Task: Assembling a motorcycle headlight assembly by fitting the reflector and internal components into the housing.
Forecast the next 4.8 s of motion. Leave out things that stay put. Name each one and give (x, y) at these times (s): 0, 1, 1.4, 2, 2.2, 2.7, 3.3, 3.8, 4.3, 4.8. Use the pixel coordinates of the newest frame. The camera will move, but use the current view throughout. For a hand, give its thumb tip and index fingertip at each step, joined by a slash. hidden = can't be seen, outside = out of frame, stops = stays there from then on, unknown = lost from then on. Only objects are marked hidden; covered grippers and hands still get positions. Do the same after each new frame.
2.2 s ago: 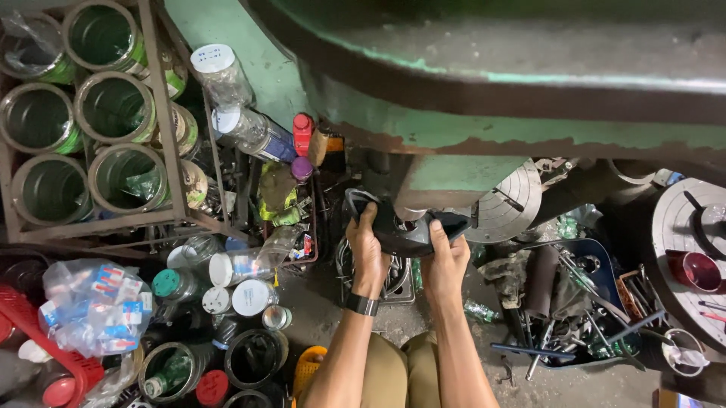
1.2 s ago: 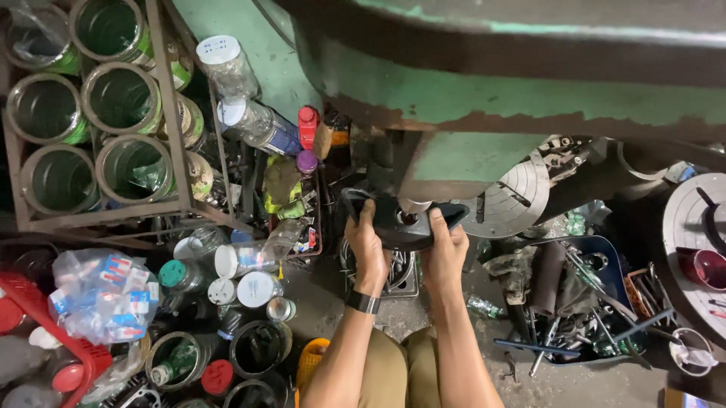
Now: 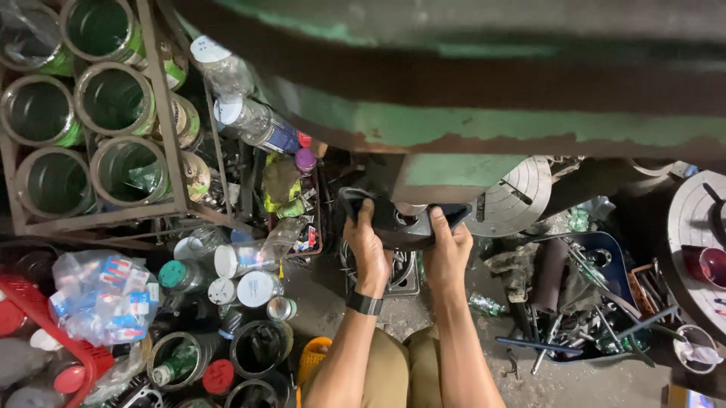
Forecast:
black motorcycle headlight housing: (403, 226) (313, 322) (309, 332) (314, 333) (347, 290) (391, 238) (393, 237) stops
left hand: (367, 201)/(368, 196) (256, 306)/(281, 279) (251, 321)/(284, 293) (276, 312)/(292, 285) (322, 248)/(332, 234) (380, 230)/(367, 200) (405, 241)/(372, 195) stops
right hand: (439, 211)/(429, 207) (358, 342)/(355, 307) (351, 351)/(351, 320) (381, 352)/(368, 283) (362, 326)/(366, 260) (406, 236)/(406, 221) (415, 234)/(404, 220) (423, 229)/(411, 216) (425, 231)/(419, 219) (425, 231)/(421, 220)

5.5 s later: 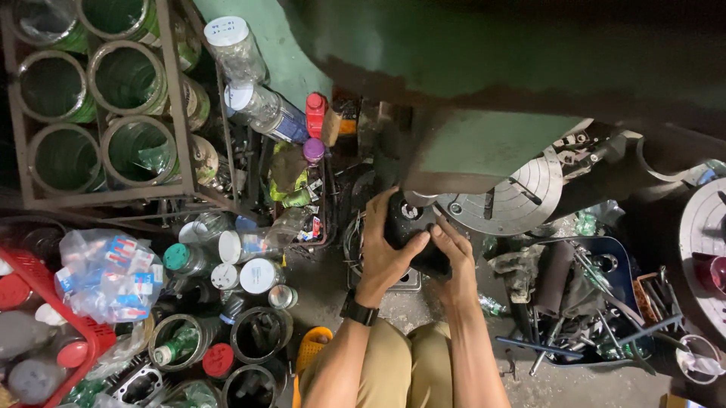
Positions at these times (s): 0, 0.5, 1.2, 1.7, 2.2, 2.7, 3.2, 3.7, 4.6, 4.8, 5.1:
black motorcycle headlight housing: (413, 231) (415, 232) (416, 232) (328, 290) (271, 362) (305, 345) (386, 251) (411, 223) (407, 229) stops
left hand: (426, 235)/(395, 189) (431, 236)/(400, 188) (432, 235)/(397, 190) (337, 327)/(305, 259) outside/(236, 333) outside/(280, 304) (349, 256)/(357, 229) (410, 240)/(378, 204) (408, 249)/(383, 217) stops
right hand: (438, 230)/(432, 216) (444, 231)/(436, 217) (444, 227)/(437, 216) (354, 308)/(357, 266) (296, 392)/(280, 335) (349, 332)/(344, 270) (419, 243)/(416, 237) (442, 216)/(438, 202) stops

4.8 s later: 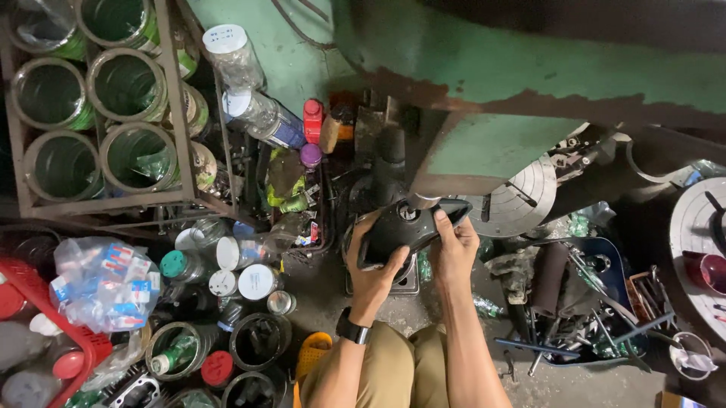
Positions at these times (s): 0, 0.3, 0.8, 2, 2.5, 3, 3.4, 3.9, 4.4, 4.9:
black motorcycle headlight housing: (406, 229) (405, 230) (406, 229) (412, 230) (410, 230) (407, 229) (394, 235) (277, 355) (280, 368) (306, 352)
left hand: (406, 248)/(383, 217) (405, 248)/(380, 217) (405, 248)/(380, 216) (411, 248)/(392, 216) (409, 249)/(387, 216) (407, 247)/(385, 217) (394, 258)/(371, 225) (274, 404)/(222, 354) outside/(223, 377) outside/(256, 358)
right hand: (441, 213)/(438, 205) (440, 214)/(437, 206) (442, 214)/(440, 205) (451, 220)/(450, 210) (447, 218)/(448, 206) (444, 215)/(443, 207) (429, 225)/(424, 225) (323, 334)/(317, 283) (326, 352)/(317, 292) (353, 341)/(351, 287)

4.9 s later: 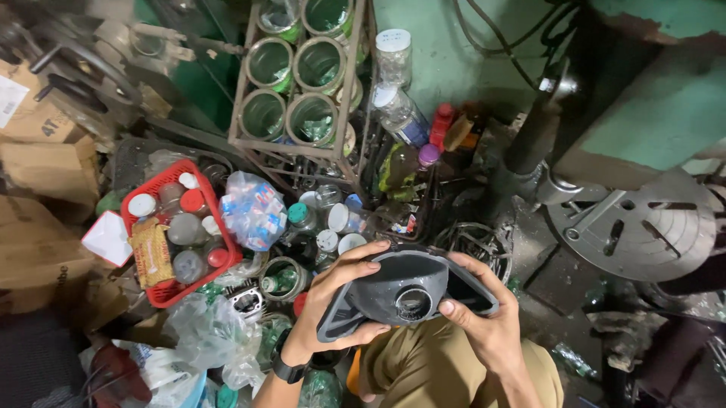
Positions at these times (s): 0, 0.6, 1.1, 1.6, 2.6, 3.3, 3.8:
black motorcycle headlight housing: (404, 291) (416, 298) (379, 284) (373, 234) (366, 323) (333, 309) (305, 302)
left hand: (389, 330)/(377, 268) (396, 336)/(390, 274) (427, 299)/(390, 227) (393, 252)/(370, 198) (351, 342)/(392, 266) (315, 328)/(355, 275) (299, 329)/(327, 269)
right hand: (441, 304)/(450, 261) (453, 315)/(463, 265) (423, 301)/(430, 261) (481, 315)/(475, 304) (386, 381)/(395, 367) (368, 365)/(368, 351) (334, 342)/(323, 322)

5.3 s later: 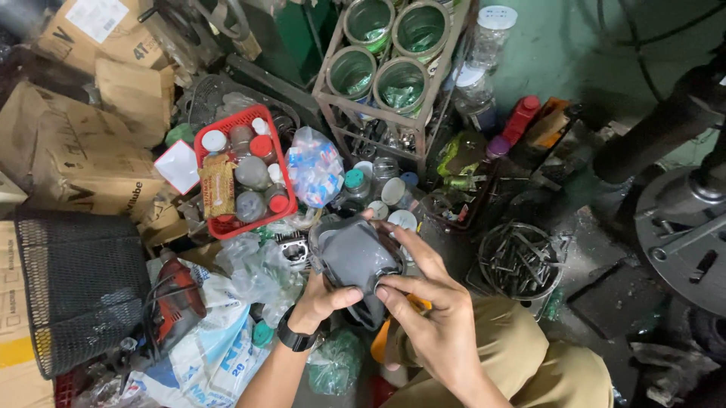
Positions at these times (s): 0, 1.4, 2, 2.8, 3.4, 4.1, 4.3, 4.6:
black motorcycle headlight housing: (357, 263) (340, 268) (352, 270) (346, 270) (351, 273) (363, 287) (376, 309) (384, 312)
left hand: (357, 292)/(368, 212) (337, 300)/(350, 217) (365, 304)/(361, 220) (344, 297)/(365, 218) (368, 303)/(353, 219) (393, 312)/(344, 228) (394, 309)/(344, 268) (405, 311)/(352, 277)
right hand: (384, 295)/(380, 280) (385, 301)/(384, 284) (387, 304)/(386, 290) (454, 272)/(452, 234) (404, 307)/(397, 289) (410, 293)/(412, 278) (415, 294)/(417, 280) (415, 289)/(416, 280)

